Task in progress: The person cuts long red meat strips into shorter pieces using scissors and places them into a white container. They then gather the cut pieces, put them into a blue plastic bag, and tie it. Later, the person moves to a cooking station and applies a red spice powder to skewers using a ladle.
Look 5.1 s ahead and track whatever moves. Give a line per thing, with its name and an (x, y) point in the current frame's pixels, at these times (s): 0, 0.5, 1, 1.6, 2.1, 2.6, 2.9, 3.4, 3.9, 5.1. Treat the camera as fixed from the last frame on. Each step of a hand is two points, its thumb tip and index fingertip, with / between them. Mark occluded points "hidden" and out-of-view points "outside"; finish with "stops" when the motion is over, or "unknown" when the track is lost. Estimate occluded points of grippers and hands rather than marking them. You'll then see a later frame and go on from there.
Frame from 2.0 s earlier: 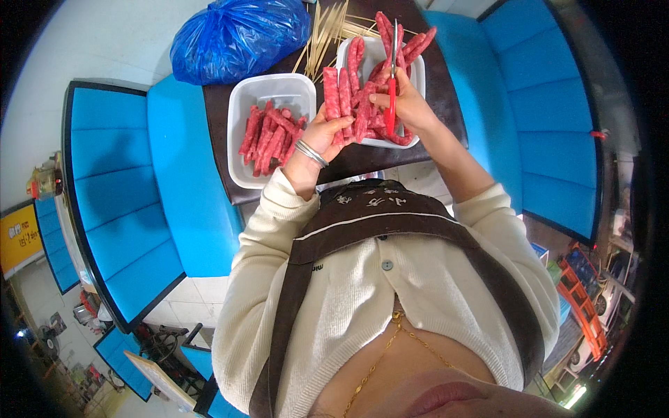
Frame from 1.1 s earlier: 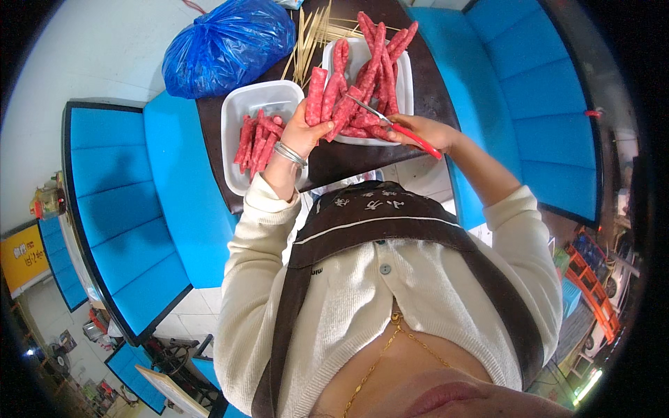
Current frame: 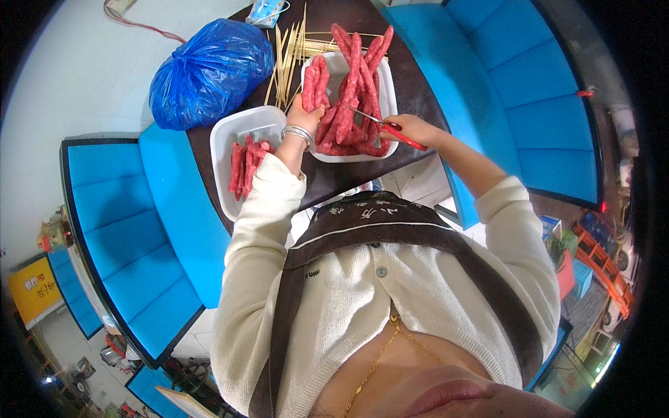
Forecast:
red-handled scissors: (390, 129) (379, 108) (317, 102) (320, 111) (434, 174) (407, 121) (412, 130) stops
bunch of long red sausages: (353, 94) (354, 93) (352, 132) stops
short blunt sausage piece: (310, 88) (319, 69) (291, 112) (229, 149) (230, 187) (311, 275) (334, 283) (357, 289) (338, 275) (234, 214)
short thin sausage piece: hidden hidden (300, 104) (235, 142) (238, 182) (315, 268) (339, 277) (359, 283) (340, 270) (262, 128)
left hand: (324, 106)/(316, 95) (339, 95)/(333, 79) (309, 119)/(313, 117) (242, 146)/(240, 144) (242, 187)/(240, 181) (316, 270)/(317, 267) (340, 279)/(333, 275) (360, 287)/(361, 285) (344, 270)/(342, 267) (230, 216)/(241, 207)
right hand: (380, 136)/(386, 132) (387, 110)/(379, 100) (315, 117)/(318, 92) (309, 123)/(308, 108) (422, 175)/(432, 155) (409, 117)/(412, 106) (412, 199)/(412, 195) (374, 168)/(374, 167) (387, 207)/(387, 207) (289, 129)/(285, 126)

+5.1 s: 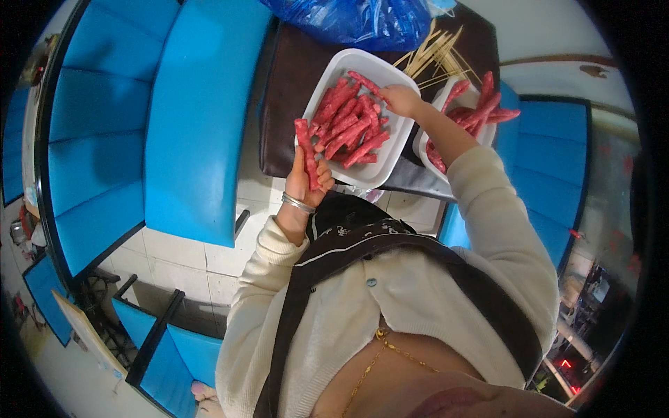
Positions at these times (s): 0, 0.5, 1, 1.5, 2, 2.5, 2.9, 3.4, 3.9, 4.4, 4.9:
bunch of long red sausages: (470, 115) (470, 115) (470, 115) (477, 126) (443, 125) (452, 132) (470, 136) (487, 142) (467, 137) (442, 122) (429, 127)
short blunt sausage piece: (306, 149) (307, 146) (337, 137) (422, 131) (410, 156) (389, 163) (379, 168) (379, 164) (402, 148) (413, 123) (417, 121)
short tapered sausage piece: hidden hidden hidden (427, 145) (420, 174) (403, 179) (394, 183) (394, 180) (414, 166) (418, 141) (425, 137)
left hand: (298, 148)/(322, 148) (297, 143)/(321, 145) (332, 125)/(351, 135) (428, 160)/(429, 149) (419, 179)/(415, 172) (402, 184)/(398, 181) (394, 188)/(388, 181) (394, 184)/(390, 175) (413, 171)/(410, 165) (418, 144)/(417, 139) (423, 140)/(422, 136)
right hand: (388, 104)/(385, 98) (382, 100)/(383, 102) (475, 134)/(477, 132) (464, 149)/(460, 142) (447, 138)/(444, 133) (452, 137)/(449, 122) (475, 155)/(471, 137) (513, 137)/(516, 128) (481, 164)/(482, 149) (434, 134)/(432, 128) (450, 126)/(447, 124)

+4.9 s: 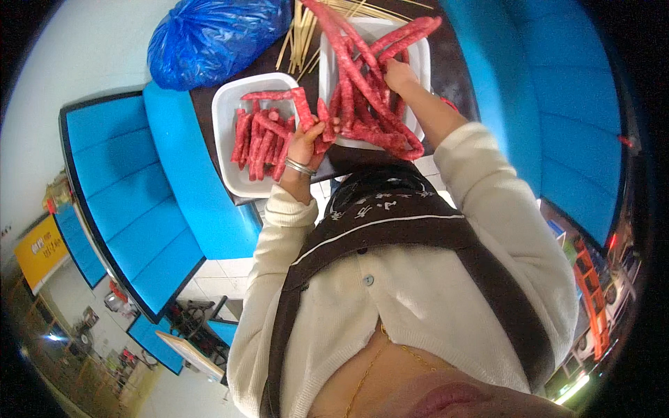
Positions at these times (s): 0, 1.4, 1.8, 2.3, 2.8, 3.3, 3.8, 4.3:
bunch of long red sausages: (368, 86) (333, 90) stops
short blunt sausage piece: (304, 111) (259, 150) (239, 163) (249, 174) (283, 119) (270, 95) (241, 114) (249, 146)
short tapered sausage piece: (325, 119) (277, 152) (288, 112) (279, 105) (268, 96) (275, 101) (272, 99) (283, 102)
left hand: (323, 124)/(322, 119) (282, 150)/(270, 138) (258, 159)/(252, 154) (266, 178)/(263, 172) (309, 130)/(300, 124) (290, 107)/(277, 101) (266, 114)/(255, 112) (270, 147)/(260, 145)
right hand: (389, 71)/(389, 69) (297, 159)/(293, 142) (284, 109)/(298, 101) (307, 105)/(311, 103) (288, 83)/(287, 72) (293, 93)/(284, 88) (289, 91)/(292, 84) (301, 89)/(302, 86)

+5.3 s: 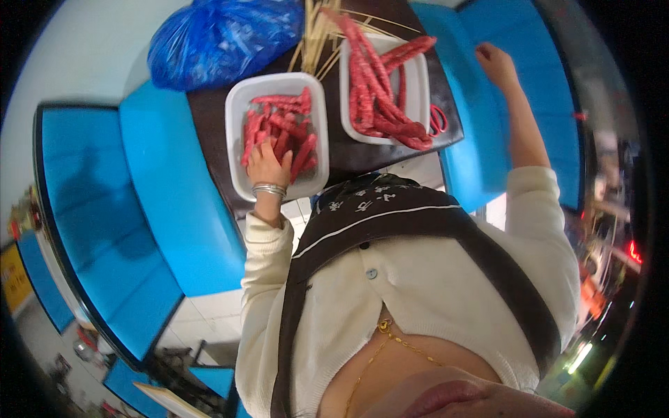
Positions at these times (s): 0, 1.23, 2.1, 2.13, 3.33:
blue plastic bag: (225, 42) (213, 36) (205, 29) (199, 29) (220, 29)
left hand: (292, 151)/(272, 136) (159, 41)/(153, 37) outside/(158, 4) (133, 3)/(140, 5) (71, 111)/(77, 102)
right hand: (472, 56)/(473, 55) (205, 9)/outside (219, 4)/outside (215, 7)/(216, 3) (404, 83)/(421, 89)

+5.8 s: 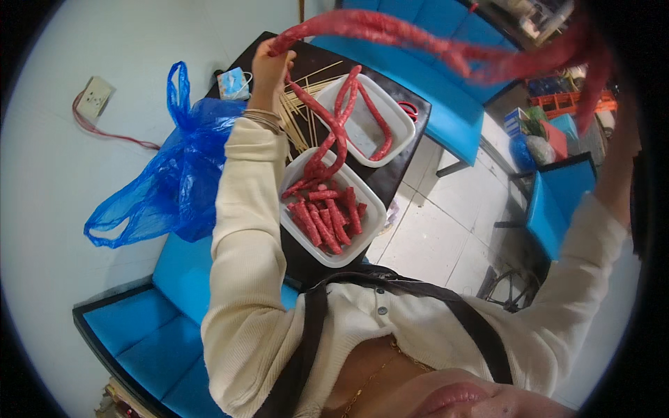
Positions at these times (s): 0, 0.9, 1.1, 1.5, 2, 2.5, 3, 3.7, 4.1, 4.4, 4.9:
bunch of long red sausages: (439, 47) (306, 88) (304, 79) (307, 94) (332, 105) (392, 60) (296, 94) (254, 157) (292, 144) (320, 150) (318, 146)
left hand: (295, 51)/(287, 40) (395, 48)/(414, 28) (416, 41)/(432, 3) (237, 92)/(230, 69) (300, 83)/(297, 53) (412, 4)/outside (321, 147)/(257, 70) (257, 154)/(256, 134) (308, 139)/(307, 130) (328, 123)/(329, 124) (328, 125)/(331, 125)

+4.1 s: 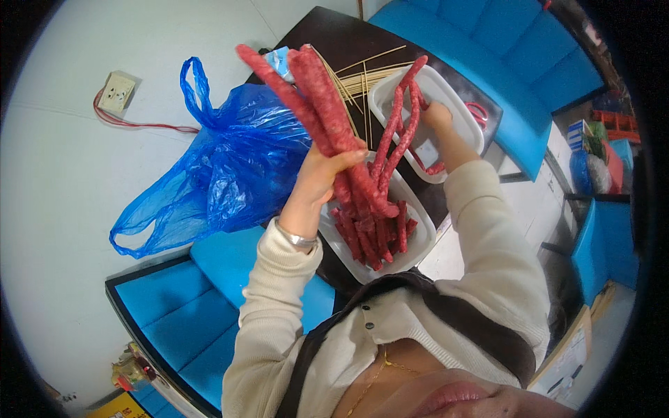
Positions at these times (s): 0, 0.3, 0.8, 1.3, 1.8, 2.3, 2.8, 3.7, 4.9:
bunch of long red sausages: (343, 141) (380, 138) (388, 129) (395, 100) (428, 127) (290, 221) (83, 258) (248, 123) (153, 213)
left hand: (357, 154)/(357, 141) (385, 126)/(387, 126) (386, 125)/(390, 125) (406, 134)/(392, 107) (431, 132)/(394, 74) (390, 164)/(348, 82) (134, 125)/(119, 47) (199, 232)/(190, 215) (112, 232)/(105, 217)
right hand: (422, 108)/(431, 106) (419, 109)/(417, 114) (397, 111)/(383, 112) (386, 109)/(391, 66) (416, 111)/(431, 36) (403, 98)/(371, 72) (157, 32)/(141, 38) (344, 59)/(325, 48) (258, 85)/(267, 72)

